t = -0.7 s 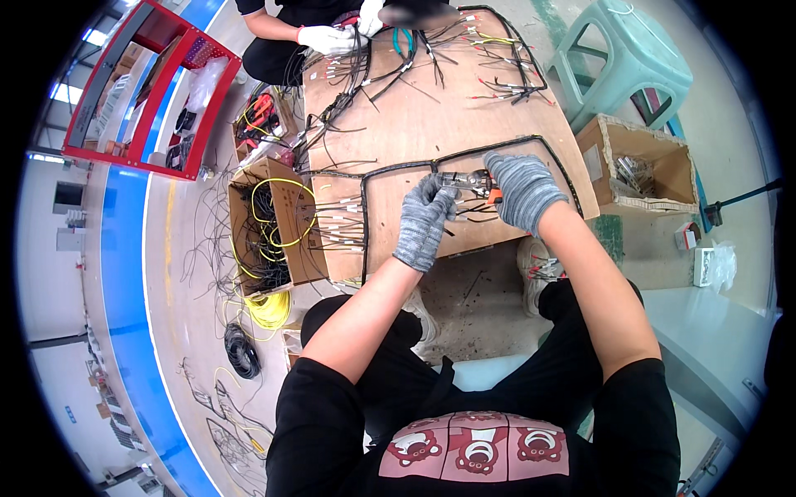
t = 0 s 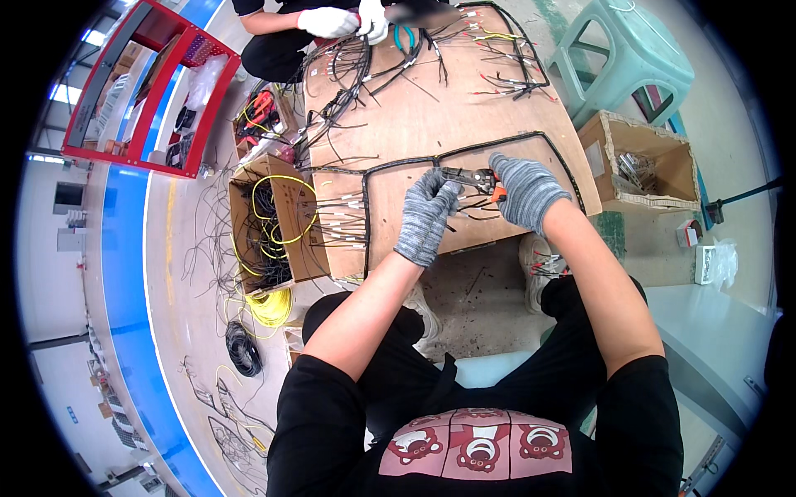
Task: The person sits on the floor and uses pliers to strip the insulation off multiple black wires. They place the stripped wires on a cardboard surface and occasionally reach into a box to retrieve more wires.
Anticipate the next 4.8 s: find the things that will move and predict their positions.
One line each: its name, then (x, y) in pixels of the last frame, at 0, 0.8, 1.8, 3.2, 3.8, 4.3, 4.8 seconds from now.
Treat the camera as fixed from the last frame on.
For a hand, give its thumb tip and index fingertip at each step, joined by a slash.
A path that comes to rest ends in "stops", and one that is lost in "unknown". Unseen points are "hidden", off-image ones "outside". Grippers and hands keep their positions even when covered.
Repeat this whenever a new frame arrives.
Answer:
orange-handled wire stripping pliers: (483, 181) (506, 156) (488, 169) (510, 377) (509, 384) (573, 414) (490, 330)
black wire harness with white labels: (435, 162) (436, 160) (435, 161) (427, 173) (417, 205) (417, 205) (413, 184)
left hand: (455, 184)/(458, 182) (461, 180)/(463, 181) (489, 186)/(486, 182) (471, 213)/(468, 198) (350, 308)/(348, 304) (360, 285)/(353, 280) (354, 198)/(347, 191)
right hand: (507, 195)/(502, 168) (526, 167)/(524, 150) (502, 184)/(500, 153) (496, 394)/(495, 381) (498, 405)/(497, 386) (542, 418)/(555, 391) (458, 338)/(463, 299)

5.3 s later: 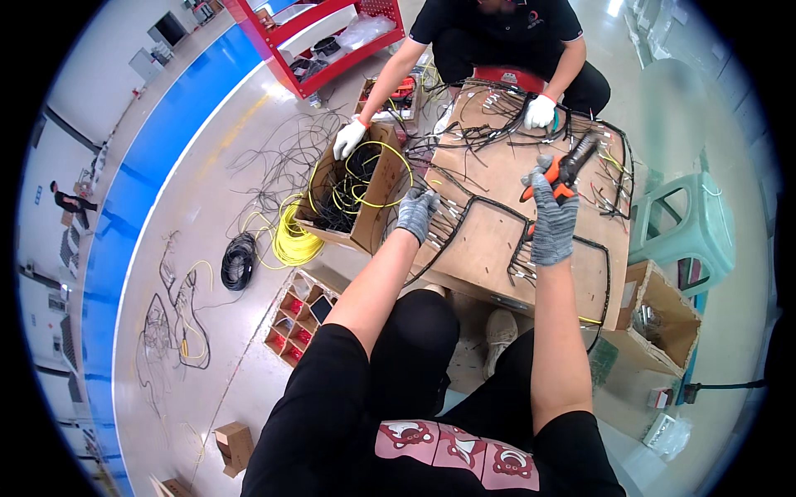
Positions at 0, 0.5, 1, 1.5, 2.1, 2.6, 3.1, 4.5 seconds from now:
orange-handled wire stripping pliers: (562, 175) (489, 179) (483, 186) (495, 177) (495, 197) (492, 201) (490, 202) (489, 184)
black wire harness with white labels: (525, 221) (511, 230) (502, 217) (518, 216) (527, 211) stops
left hand: (431, 192)/(429, 188) (453, 193)/(450, 192) (463, 202)/(468, 195) (476, 202)/(472, 197) (474, 185)/(475, 185) (471, 191)/(472, 191) (472, 192)/(473, 190) (479, 200)/(477, 202)
right hand: (535, 175)/(542, 159) (481, 184)/(485, 170) (474, 194)/(479, 179) (479, 192)/(489, 174) (501, 212)/(510, 197) (507, 221)/(511, 201) (501, 223)/(509, 203) (491, 198)/(496, 177)

